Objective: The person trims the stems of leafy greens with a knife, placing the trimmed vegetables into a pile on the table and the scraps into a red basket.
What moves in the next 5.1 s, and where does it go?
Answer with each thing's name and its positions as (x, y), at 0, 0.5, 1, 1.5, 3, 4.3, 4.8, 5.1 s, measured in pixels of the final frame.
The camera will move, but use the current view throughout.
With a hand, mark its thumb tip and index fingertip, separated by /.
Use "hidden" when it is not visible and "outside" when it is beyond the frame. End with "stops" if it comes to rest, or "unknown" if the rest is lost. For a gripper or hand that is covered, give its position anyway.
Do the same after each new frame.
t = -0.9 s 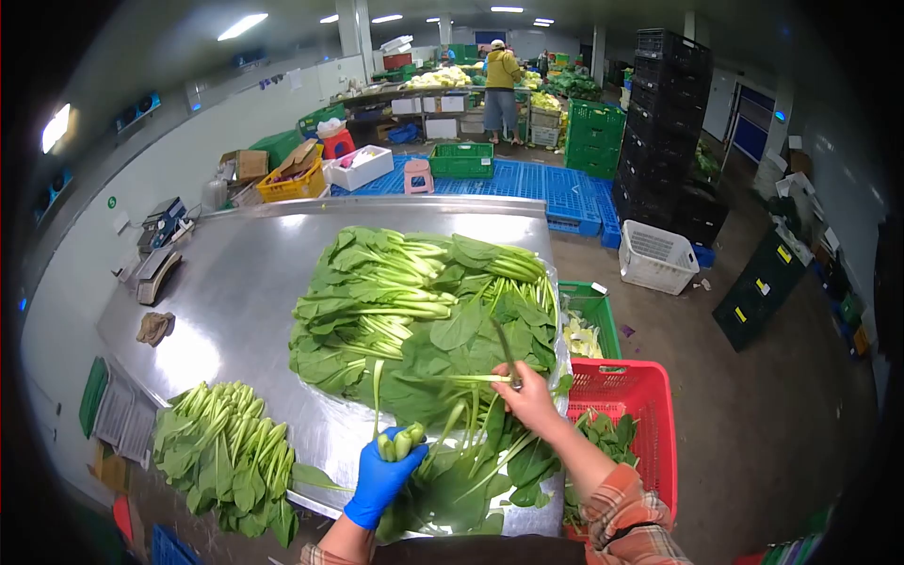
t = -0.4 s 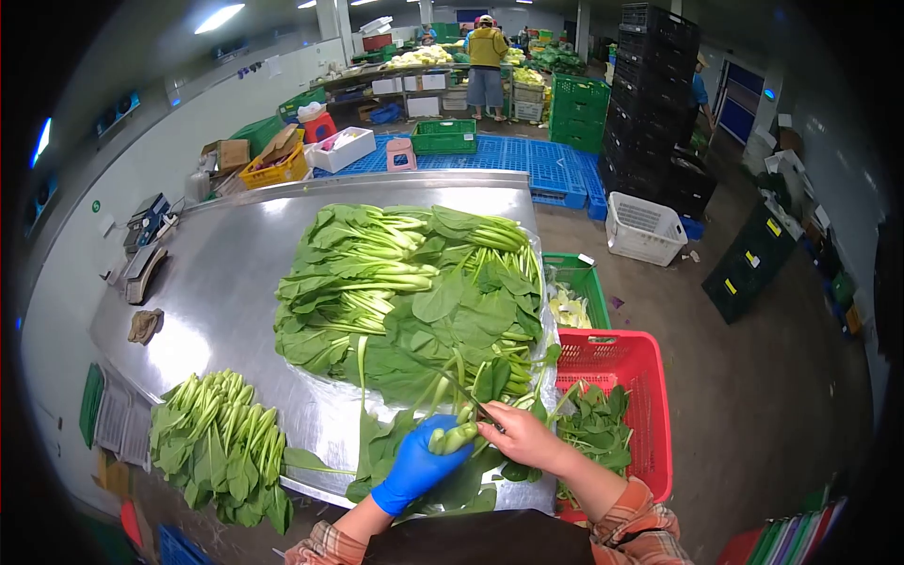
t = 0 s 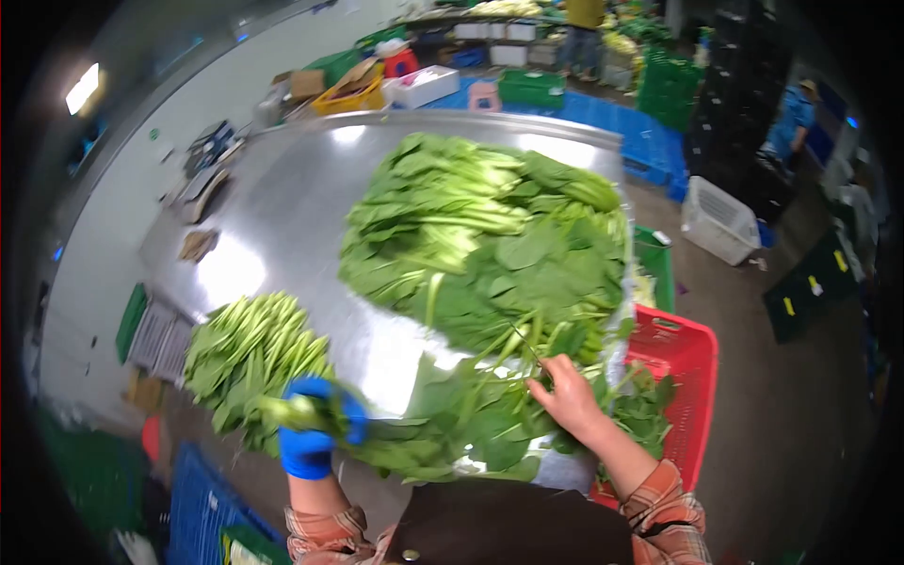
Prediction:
knife: (535, 374) (415, 405) (525, 405) (645, 391) hidden (564, 377) (615, 356) (646, 341)
bunch of leafy greens: (339, 422) (219, 385) (264, 379) hidden hidden hidden hidden hidden
heap of leaf and stem scraps: (501, 412) (507, 396) (591, 412) (645, 420) (670, 418) stops
bunch of leafy greens: hidden hidden hidden hidden (518, 416) (513, 414) (491, 409) (526, 437)
left hand: (341, 447)/(333, 387) (224, 370)/(203, 348) (322, 374)/(286, 341) (404, 423)/(406, 417) (537, 409)/(534, 394) (523, 415)/(518, 399) (502, 417)/(497, 400) (538, 435)/(548, 414)
right hand: (528, 386)/(535, 361) (435, 420)/(431, 397) (536, 455)/(547, 446) (630, 405)/(643, 390) (588, 366)/(602, 354) (542, 416)/(542, 390) (596, 342)/(606, 333) (620, 359)/(624, 348)

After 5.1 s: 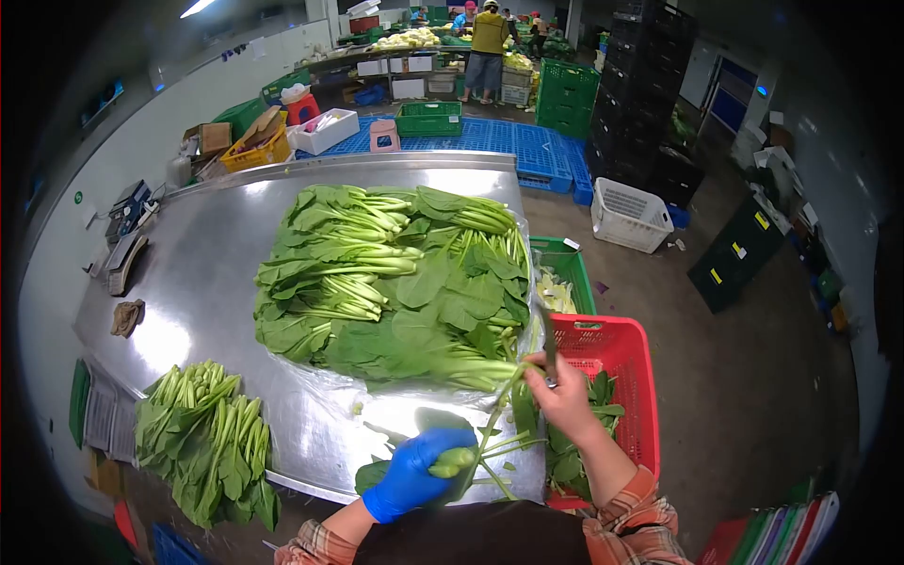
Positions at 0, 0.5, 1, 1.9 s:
knife: (549, 352) (493, 374) (483, 423) (524, 361)
bunch of leafy greens: (449, 463) (431, 442) (376, 434) (445, 474)
leafy green stalk: hidden hidden (436, 375) (448, 390)
left hand: (461, 459)/(464, 439) (454, 437)/(448, 425) (402, 421)/(398, 410) (448, 469)/(452, 442)
right hand: (526, 374)/(529, 362) (480, 409)/(476, 392) (486, 424)/(482, 414) (506, 381)/(513, 380)

